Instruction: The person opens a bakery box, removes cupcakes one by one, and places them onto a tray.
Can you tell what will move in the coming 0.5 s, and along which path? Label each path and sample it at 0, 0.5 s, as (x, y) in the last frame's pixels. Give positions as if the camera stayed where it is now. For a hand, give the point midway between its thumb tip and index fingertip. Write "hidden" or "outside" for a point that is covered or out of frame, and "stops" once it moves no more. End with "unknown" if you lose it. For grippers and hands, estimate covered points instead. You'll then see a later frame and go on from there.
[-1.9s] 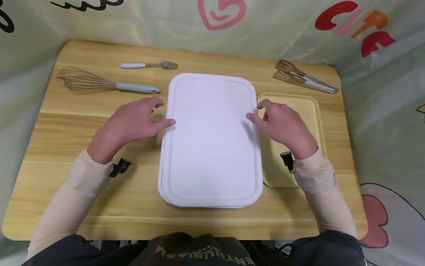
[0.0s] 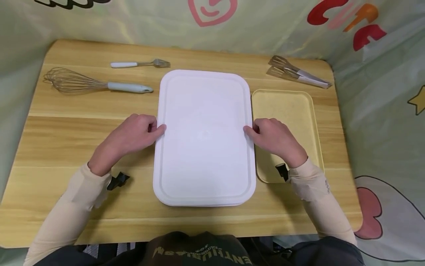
white plastic box lid: (205, 134) (192, 133)
left hand: (159, 131) (143, 130)

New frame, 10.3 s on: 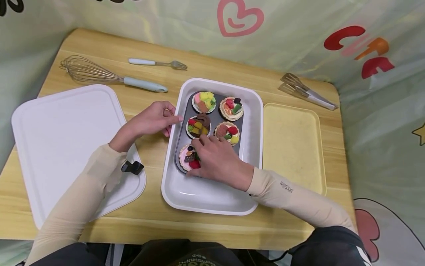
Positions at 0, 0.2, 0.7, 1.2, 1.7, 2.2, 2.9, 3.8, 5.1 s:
pink-frosted strawberry cupcake: (190, 158) (190, 158) (190, 158) (190, 157) (192, 155) (202, 145) (276, 96) (284, 105) (278, 108)
right hand: (194, 161) (193, 160) (193, 158) (194, 158) (195, 157) (205, 146) (276, 96) (286, 105) (283, 107)

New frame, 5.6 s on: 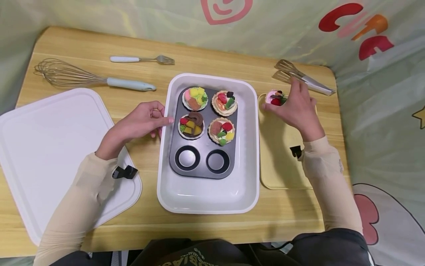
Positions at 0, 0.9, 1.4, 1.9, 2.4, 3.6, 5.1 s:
cream cupcake with mixed fruit and brown wafer: (221, 132) (221, 132) (221, 132) (221, 132) (220, 129) (223, 124) (280, 102)
right hand: (282, 89) (235, 89) (226, 118) (223, 128) (223, 128) (226, 126) (283, 106)

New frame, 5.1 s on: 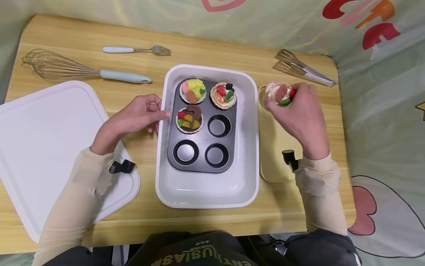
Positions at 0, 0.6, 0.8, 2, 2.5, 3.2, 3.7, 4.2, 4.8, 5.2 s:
cream cupcake with mixed fruit and brown wafer: (282, 95) (312, 87) (314, 88) (307, 95) stops
right hand: (285, 99) (317, 91) (321, 91) (312, 96) (309, 96) (317, 81) (306, 67) (253, 67) (195, 109) (193, 121)

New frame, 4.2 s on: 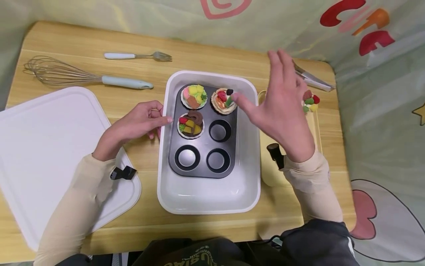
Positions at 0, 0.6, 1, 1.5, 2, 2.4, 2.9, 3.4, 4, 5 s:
chocolate cupcake with fruit topping: (191, 125) (191, 125) (191, 125) (189, 124) (189, 124) (189, 124) (190, 123) (191, 122) (210, 120) (288, 113)
right hand: (255, 73) (197, 115) (195, 126) (194, 126) (192, 120) (194, 121) (193, 123) (194, 124) (213, 122) (290, 116)

